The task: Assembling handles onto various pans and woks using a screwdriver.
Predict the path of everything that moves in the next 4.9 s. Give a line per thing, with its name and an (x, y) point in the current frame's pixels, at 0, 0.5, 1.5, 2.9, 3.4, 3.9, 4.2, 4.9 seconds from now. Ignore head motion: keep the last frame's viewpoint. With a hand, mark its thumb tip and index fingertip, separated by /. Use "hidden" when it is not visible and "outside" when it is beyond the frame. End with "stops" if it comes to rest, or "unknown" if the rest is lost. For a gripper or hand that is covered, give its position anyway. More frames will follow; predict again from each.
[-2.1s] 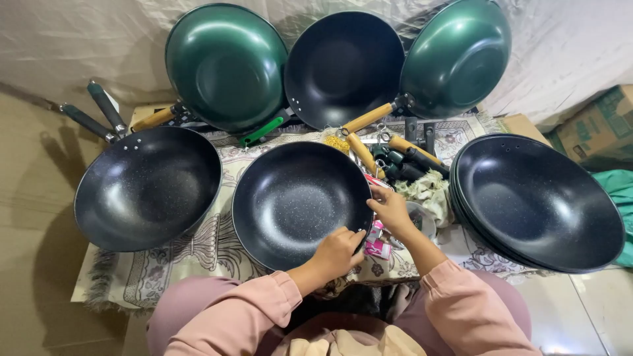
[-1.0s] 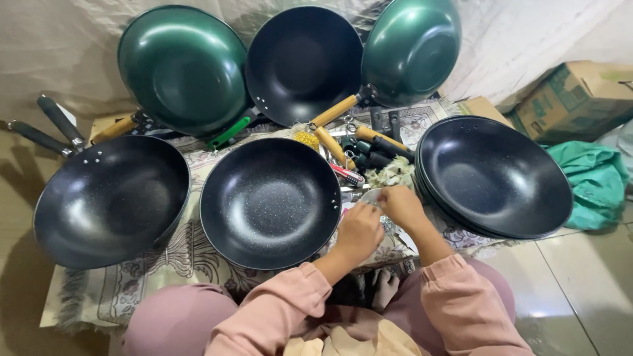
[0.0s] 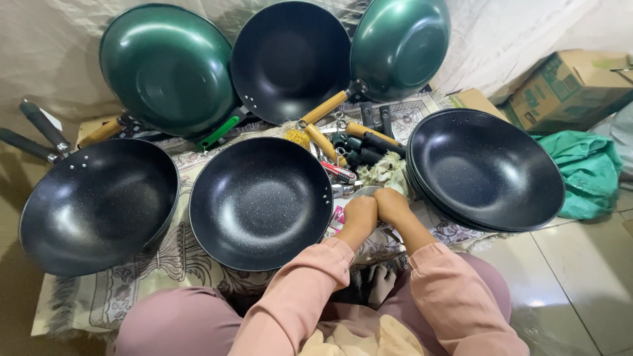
small silver screw: hidden hidden hidden (376, 198) (343, 187) (317, 187) (319, 188) (325, 193)
left hand: (368, 209)/(369, 211) (367, 208)/(368, 211) (368, 207)/(368, 210) (373, 209)/(374, 202) (347, 194)/(347, 188) (312, 186)/(321, 189) (316, 187)/(320, 190) (320, 194)/(321, 193)
right hand: (377, 200)/(376, 204) (377, 200)/(378, 203) (375, 200)/(378, 204) (385, 207)/(374, 198) (347, 189)/(345, 178) (317, 190)/(313, 182) (320, 189)/(318, 180) (331, 190)/(328, 174)

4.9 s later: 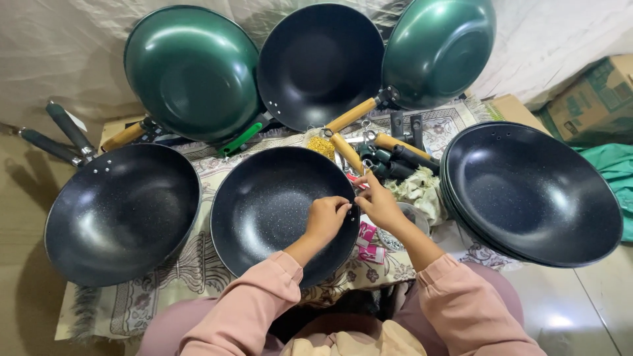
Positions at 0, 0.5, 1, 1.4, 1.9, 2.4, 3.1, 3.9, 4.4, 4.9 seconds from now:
left hand: (347, 205)/(347, 204) (348, 205)/(348, 203) (344, 205)/(347, 204) (345, 207)/(345, 205) (345, 210)/(348, 207) (373, 222)/(377, 218) (392, 233)/(388, 233) (397, 239)/(398, 214) (355, 225)/(338, 190) (354, 232)/(344, 207)
right hand: (358, 201)/(355, 185) (356, 203)/(352, 185) (357, 203)/(351, 187) (357, 203)/(352, 186) (360, 199)/(355, 183) (385, 205)/(386, 201) (392, 223)/(391, 220) (400, 214)/(400, 214) (354, 197)/(356, 193) (351, 193)/(353, 191)

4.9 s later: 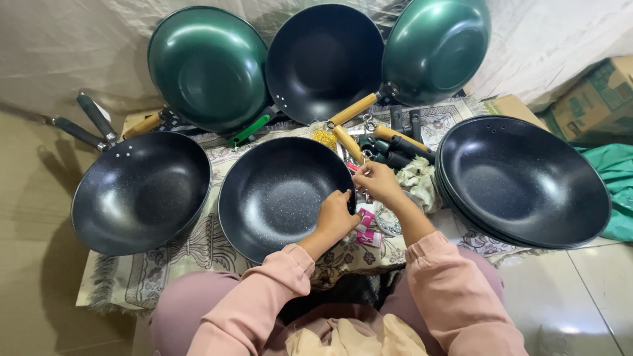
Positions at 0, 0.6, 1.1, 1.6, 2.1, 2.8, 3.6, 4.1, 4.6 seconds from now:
green wok with speckled black interior and metal handle socket: (286, 201) (278, 184) stops
left hand: (357, 218)/(349, 194) (316, 198)/(323, 170) (288, 193)/(300, 163) (283, 193)/(296, 165) (287, 197)/(299, 168) stops
right hand: (355, 180)/(357, 179) (334, 165)/(339, 161) (305, 165)/(308, 161) (303, 163)/(304, 163) (306, 166)/(303, 165) (310, 164)/(302, 163) (310, 167)/(304, 159) (311, 167)/(307, 164) (313, 172)/(308, 165)

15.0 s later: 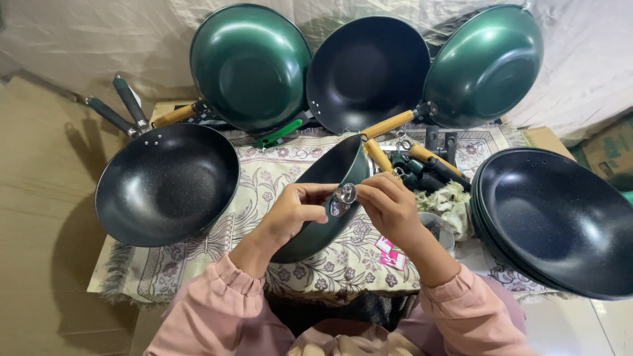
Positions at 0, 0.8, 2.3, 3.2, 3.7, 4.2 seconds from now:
green wok with speckled black interior and metal handle socket: (316, 200) (316, 198) (318, 200) (315, 205) (320, 213) (317, 210)
left hand: (328, 221)/(344, 188) (328, 220)/(342, 186) (329, 223)/(345, 188) (338, 233)/(352, 198) (370, 254)/(377, 221) (379, 261)/(381, 227)
right hand: (356, 187)/(350, 189) (358, 188)/(351, 189) (359, 190)/(352, 192) (365, 187)/(363, 197) (381, 205)/(391, 214) (384, 208)/(391, 214)

